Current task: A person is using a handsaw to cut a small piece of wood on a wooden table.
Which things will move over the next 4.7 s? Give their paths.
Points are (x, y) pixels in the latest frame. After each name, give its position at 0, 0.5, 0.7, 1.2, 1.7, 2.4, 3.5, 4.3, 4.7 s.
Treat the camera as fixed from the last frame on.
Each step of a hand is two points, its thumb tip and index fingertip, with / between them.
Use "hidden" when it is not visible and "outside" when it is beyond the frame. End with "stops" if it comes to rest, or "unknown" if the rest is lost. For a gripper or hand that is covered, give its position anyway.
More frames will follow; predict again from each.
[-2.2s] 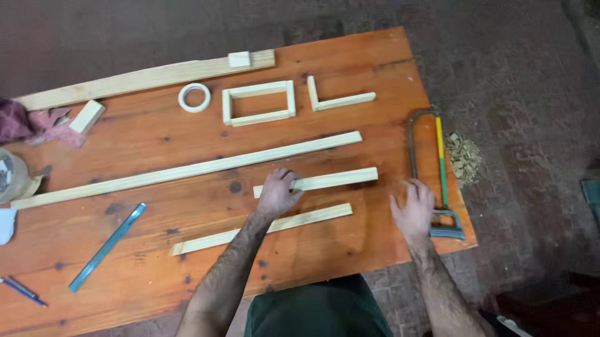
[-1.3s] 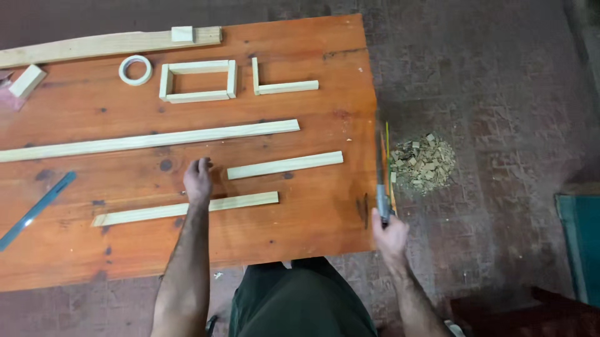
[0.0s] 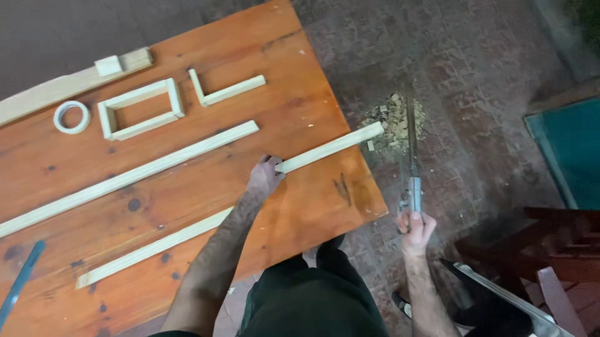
hacksaw with yellow-green blade: (412, 159) (420, 143) (416, 137) (399, 134) (383, 129) (379, 131) stops
short pale wooden strip: (330, 148) (335, 148) (346, 147) stops
left hand: (285, 175)/(281, 163) (346, 153)/(340, 140) (358, 151)/(355, 136) (361, 155)/(354, 144) (365, 154)/(356, 143) (366, 152)/(358, 140) (369, 147)/(358, 140) (368, 149)/(359, 139) (365, 152)/(356, 141)
right hand: (418, 211)/(417, 217) (433, 192)/(421, 208) (435, 183)/(420, 202) (419, 180)/(407, 200) (407, 174)/(396, 192) stops

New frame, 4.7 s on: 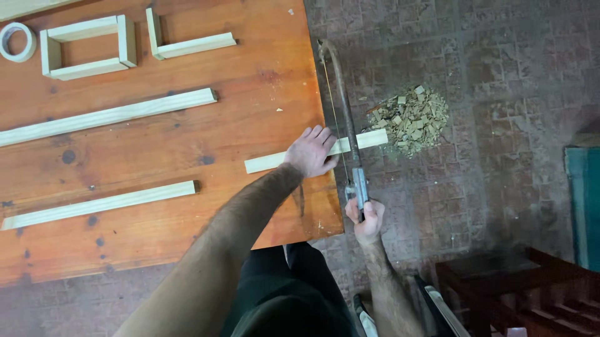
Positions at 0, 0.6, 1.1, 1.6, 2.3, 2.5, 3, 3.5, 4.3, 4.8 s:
hacksaw with yellow-green blade: (351, 137) (349, 135) (352, 147) (361, 182) (350, 109) (353, 105) (348, 106) (350, 107) (353, 117) (352, 130)
right hand: (368, 200)/(354, 217) (367, 197)/(354, 215) (374, 210)/(358, 227) (382, 257)/(383, 254) (371, 171)/(356, 192) (373, 169)/(357, 189) (368, 169)/(354, 189) (371, 170)/(356, 192) (372, 179)/(352, 201) (372, 195)/(354, 216)

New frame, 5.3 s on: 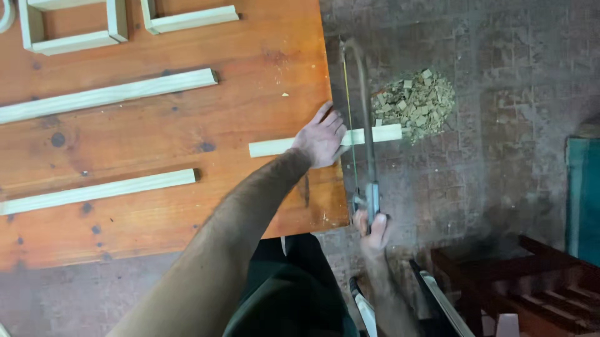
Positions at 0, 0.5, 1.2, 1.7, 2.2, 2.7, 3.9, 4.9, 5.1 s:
hacksaw with yellow-green blade: (367, 142) (402, 159) (380, 126) (379, 126) (370, 132) (371, 156) (374, 170) (368, 185) (369, 185)
short pale wooden strip: (325, 141) (322, 140) (326, 149) (332, 158) (331, 159) (332, 161) (331, 160) (329, 169) (330, 169)
left hand: (350, 148)/(339, 130) (349, 147)/(339, 128) (341, 160)/(340, 138) (350, 167)/(342, 148) (349, 168)/(342, 152) (348, 171)/(340, 153) (350, 171)/(343, 150) (352, 185)/(343, 159) (351, 184)/(342, 159)
right hand: (387, 214)/(363, 231) (421, 258)/(394, 266) (399, 200)/(377, 218) (395, 198)/(371, 215) (385, 203)/(363, 218) (388, 228)/(376, 234) (390, 241)/(364, 249) (385, 255)/(364, 262) (385, 256)/(365, 263)

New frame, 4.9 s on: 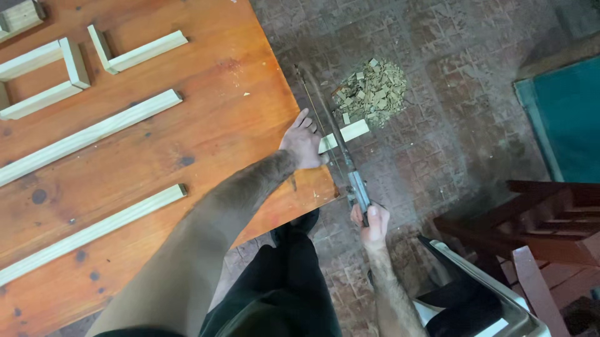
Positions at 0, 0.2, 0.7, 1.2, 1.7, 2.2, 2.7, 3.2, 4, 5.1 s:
hacksaw with yellow-green blade: (341, 148) (342, 149) (344, 152) (343, 152) (340, 142) (338, 145) (339, 133) (335, 126) (338, 147) (341, 151)
short pale wooden strip: (305, 152) (306, 151) (307, 150) (304, 152) (303, 152) (304, 152) (302, 150) (304, 150) (315, 166) (304, 149)
left hand: (330, 159)/(315, 139) (329, 159)/(314, 139) (328, 159)/(316, 143) (324, 157)/(314, 144) (321, 156)/(311, 142) (323, 156)/(311, 143) (325, 157)/(313, 140) (324, 157)/(312, 143) (318, 148)/(305, 141) (325, 157)/(310, 140)
right hand: (376, 205)/(361, 221) (377, 206)/(362, 222) (379, 209)/(363, 224) (381, 212)/(366, 227) (377, 199)/(365, 221) (373, 207)/(359, 226) (373, 197)/(361, 215) (370, 183)/(354, 208) (366, 188)/(363, 223) (373, 206)/(365, 225)

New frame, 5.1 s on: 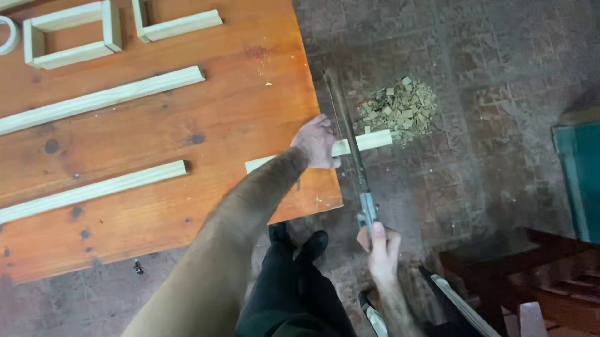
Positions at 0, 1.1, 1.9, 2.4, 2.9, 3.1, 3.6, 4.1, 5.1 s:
hacksaw with yellow-green blade: (356, 161) (357, 148) (349, 114) (354, 135) (359, 163) (362, 156) (358, 143) (358, 159) (360, 133)
left hand: (338, 165)/(326, 145) (341, 159)/(328, 145) (338, 159)/(329, 145) (341, 158)/(329, 144) (346, 162)/(328, 145) (344, 159)/(329, 143) (342, 159)/(328, 143) (341, 161)/(326, 146) (346, 147)/(329, 146)
right hand: (379, 224)/(366, 243) (381, 208)/(368, 235) (371, 171)/(356, 196) (376, 195)/(362, 220) (380, 230)/(368, 256) (385, 220)/(372, 245) (377, 204)/(363, 229) (373, 226)/(369, 247) (376, 190)/(366, 217)

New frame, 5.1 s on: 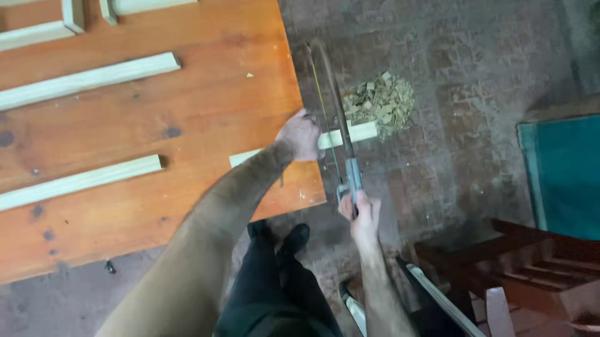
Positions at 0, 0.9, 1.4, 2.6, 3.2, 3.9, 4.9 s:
hacksaw with yellow-green blade: (343, 131) (343, 128) (351, 153) (425, 141) (420, 159) (343, 145) (336, 122)
short pale wooden strip: (304, 145) (306, 147) (305, 147) (313, 142) (306, 152) (304, 158) (307, 157)
left hand: (329, 145)/(312, 143) (329, 145)/(314, 146) (330, 152)/(312, 143) (337, 145)/(325, 127) (311, 161)/(310, 143) (322, 166)/(314, 146) (326, 164)/(318, 145)
right hand: (359, 188)/(349, 215) (363, 183)/(351, 209) (373, 215)/(362, 241) (430, 263)/(405, 267) (432, 245)/(408, 262) (360, 202)/(351, 226) (349, 153)/(344, 183)

